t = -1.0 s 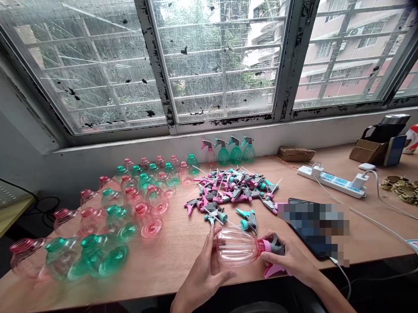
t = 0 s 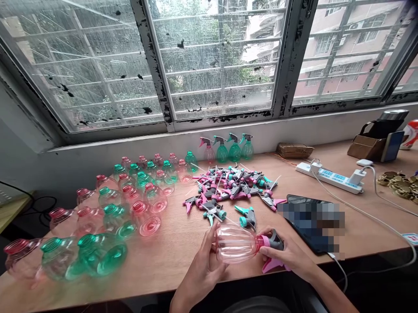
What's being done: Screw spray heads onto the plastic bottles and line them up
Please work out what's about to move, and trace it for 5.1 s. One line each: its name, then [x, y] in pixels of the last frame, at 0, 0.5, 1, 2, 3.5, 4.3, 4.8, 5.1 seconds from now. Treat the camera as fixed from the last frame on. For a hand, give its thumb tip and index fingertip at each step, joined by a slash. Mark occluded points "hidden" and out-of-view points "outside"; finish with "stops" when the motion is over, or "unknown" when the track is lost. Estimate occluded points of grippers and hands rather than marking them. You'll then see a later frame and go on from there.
pink plastic bottle: [236, 243] [236, 244] [237, 244] [236, 244] [221, 240] [226, 234] stops
pink and grey spray head: [272, 248] [273, 248] [273, 246] [273, 247] [255, 245] [260, 243] stops
left hand: [227, 263]/[215, 221] [228, 262]/[215, 222] [231, 265]/[218, 223] [232, 267]/[218, 223] [213, 256]/[200, 221] [225, 250]/[207, 218] [226, 252]/[208, 218] [228, 257]/[205, 218]
right hand: [260, 247]/[259, 241] [260, 248]/[260, 243] [260, 246]/[259, 240] [260, 248]/[258, 241] [241, 243]/[243, 239] [247, 242]/[247, 236] [247, 243]/[247, 236] [247, 246]/[247, 237]

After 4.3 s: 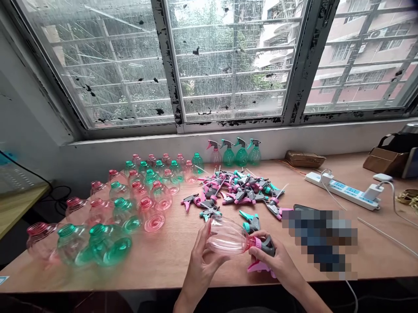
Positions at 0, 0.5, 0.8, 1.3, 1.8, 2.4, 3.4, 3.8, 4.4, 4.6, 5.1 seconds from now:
left hand: [227, 254]/[211, 220] [227, 256]/[211, 220] [229, 260]/[208, 219] [227, 259]/[208, 221] [224, 260]/[206, 221] [226, 263]/[208, 221] [224, 258]/[208, 220] [226, 260]/[210, 221] [224, 259]/[208, 222] [227, 263]/[208, 221] [226, 259]/[208, 221]

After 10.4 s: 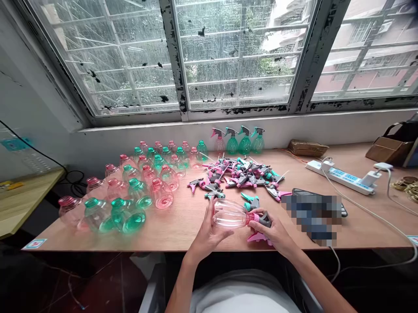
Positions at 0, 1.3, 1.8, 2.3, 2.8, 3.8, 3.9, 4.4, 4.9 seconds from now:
pink plastic bottle: [231, 215] [234, 217] [231, 196] [212, 171] [210, 172] [200, 189] [197, 189] [215, 178] [212, 175]
pink and grey spray head: [262, 224] [268, 231] [265, 212] [249, 188] [253, 184] [251, 192] [250, 192] [261, 180] [243, 163]
left hand: [232, 229]/[214, 196] [234, 233]/[221, 199] [224, 208]/[217, 181] [206, 186]/[196, 170] [200, 184]/[196, 167] [203, 211]/[178, 164] [194, 210]/[172, 160] [195, 175]/[210, 167] [196, 175]/[211, 170]
right hand: [249, 222]/[251, 216] [256, 217]/[253, 229] [257, 203]/[253, 208] [238, 182]/[238, 189] [236, 185]/[237, 184] [235, 201]/[232, 190] [234, 216]/[230, 182] [249, 190]/[246, 185] [251, 168]/[257, 162]

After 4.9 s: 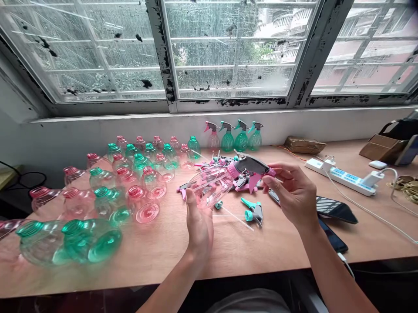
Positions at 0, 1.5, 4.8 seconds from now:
pink plastic bottle: [210, 185] [208, 184] [271, 142]
pink and grey spray head: [251, 170] [260, 172] [276, 128]
pink plastic bottle: [144, 205] [144, 205] [153, 218]
left hand: [188, 187]/[207, 177] [187, 189]/[195, 174] [166, 206]/[157, 192]
right hand: [264, 177]/[271, 169] [277, 175]/[271, 185] unknown

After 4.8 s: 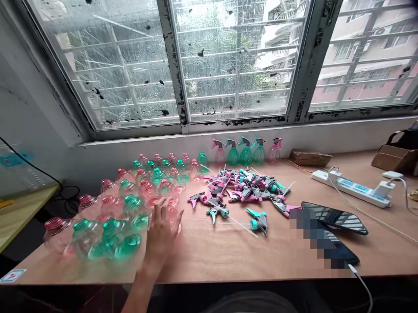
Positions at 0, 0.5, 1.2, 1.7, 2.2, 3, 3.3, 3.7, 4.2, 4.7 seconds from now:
pink plastic bottle: [170, 222] [173, 220] [212, 230] [221, 238] [222, 236] [233, 240] [234, 240] [234, 237] stops
pink and grey spray head: hidden hidden [252, 193] [276, 175] [316, 221] [276, 243] [277, 241] stops
left hand: [180, 211]/[174, 198] [181, 214]/[170, 199] [219, 239]/[204, 212] [228, 250]/[214, 220] [229, 253]/[212, 220] [226, 253]/[219, 223] [230, 266]/[214, 220] [226, 259]/[212, 218] stops

